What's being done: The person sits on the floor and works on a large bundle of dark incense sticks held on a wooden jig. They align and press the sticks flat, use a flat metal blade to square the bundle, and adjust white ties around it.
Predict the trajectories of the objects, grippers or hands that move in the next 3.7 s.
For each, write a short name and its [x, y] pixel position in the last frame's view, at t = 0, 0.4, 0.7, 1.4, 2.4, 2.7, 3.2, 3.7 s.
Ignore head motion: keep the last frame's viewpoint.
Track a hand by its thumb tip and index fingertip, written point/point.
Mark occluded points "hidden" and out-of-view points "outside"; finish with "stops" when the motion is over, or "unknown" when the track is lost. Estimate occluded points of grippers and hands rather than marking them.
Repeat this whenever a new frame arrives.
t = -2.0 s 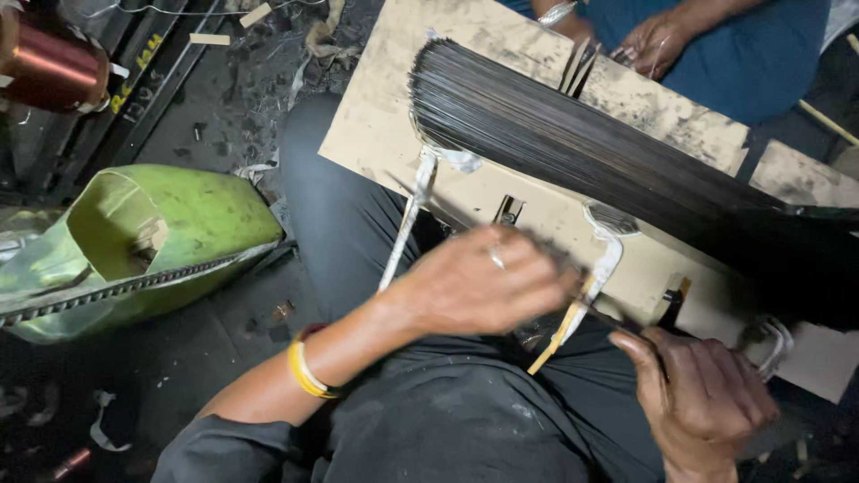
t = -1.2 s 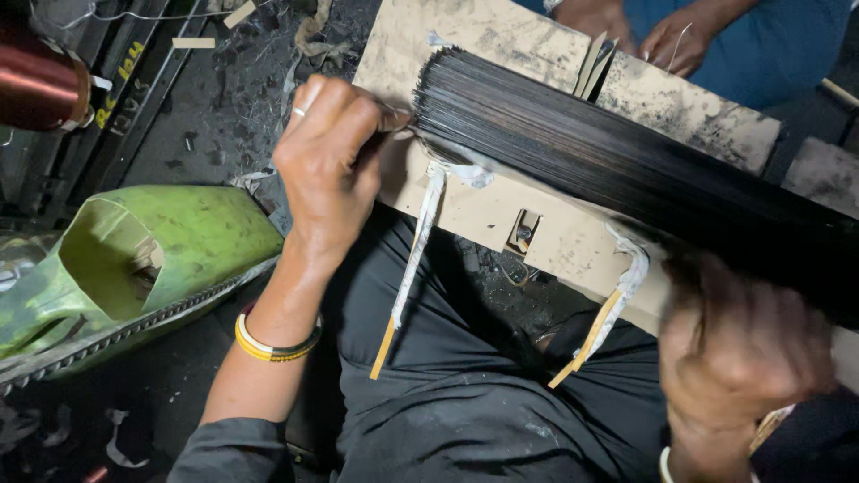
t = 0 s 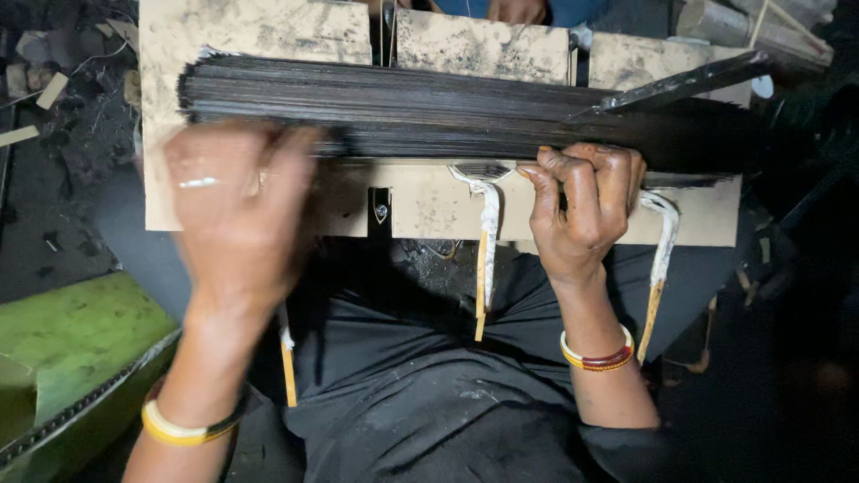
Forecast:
knife with tape-wrapped handle: [671, 89] [668, 88] [818, 149] [675, 210] [689, 87] [698, 89] stops
thin dark metal strip: [450, 161] [474, 161] [474, 164] [475, 167] [453, 162] [454, 162] [448, 164] [455, 166]
left hand: [318, 186]/[304, 138] [427, 174]/[423, 149] [429, 169]/[428, 145] [433, 171]/[428, 151] [327, 180]/[325, 151] [298, 174]/[299, 161] [309, 170]/[305, 172] [325, 165]/[319, 175]
right hand: [528, 159]/[548, 165] [621, 113]/[662, 83] [747, 148]/[760, 146] [609, 193]/[630, 190] [603, 131]/[655, 99] [601, 182]/[605, 183] [621, 193]/[608, 187] [631, 191]/[615, 188]

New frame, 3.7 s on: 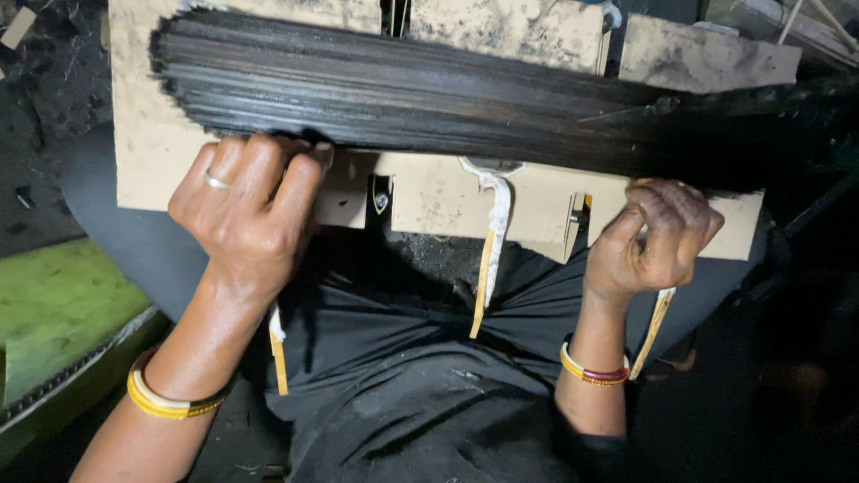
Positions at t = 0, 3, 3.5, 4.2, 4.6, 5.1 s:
flat grey notched metal plate: hidden hidden hidden [808, 252] [842, 163] [498, 261]
left hand: [319, 149]/[312, 160] [360, 139]/[363, 111] [325, 157]/[320, 126] [330, 201]/[342, 164] [449, 269]/[471, 256] [433, 285]/[469, 212]
right hand: [647, 195]/[631, 192] [637, 215]/[637, 224] [648, 215]/[657, 222] [717, 324]/[744, 330] [732, 342]/[804, 330] [602, 311]/[621, 261]

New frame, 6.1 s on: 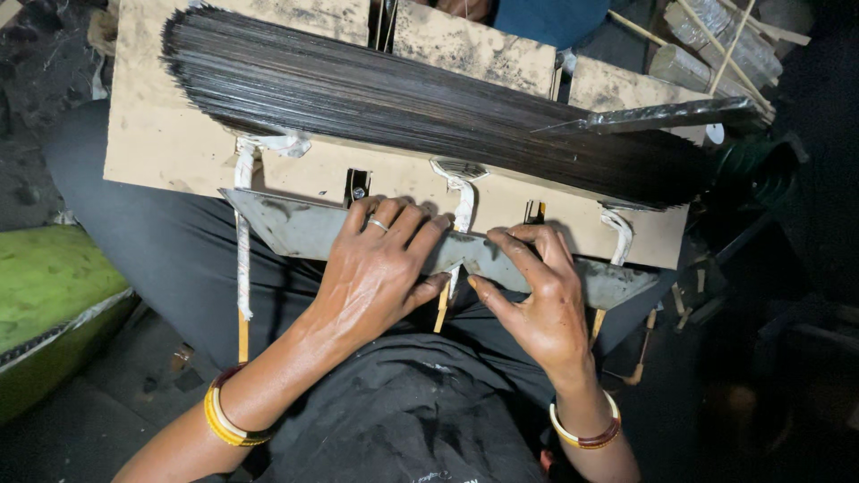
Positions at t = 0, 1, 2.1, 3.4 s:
thin grey metal strip: hidden [490, 237] [502, 184] [469, 180]
left hand: [443, 280]/[440, 216] [412, 245]/[434, 217] [449, 190]/[460, 160] [434, 173]/[437, 155]
right hand: [477, 281]/[494, 233] [653, 279]/[647, 244] [692, 214]/[689, 212] [698, 227]/[683, 213]

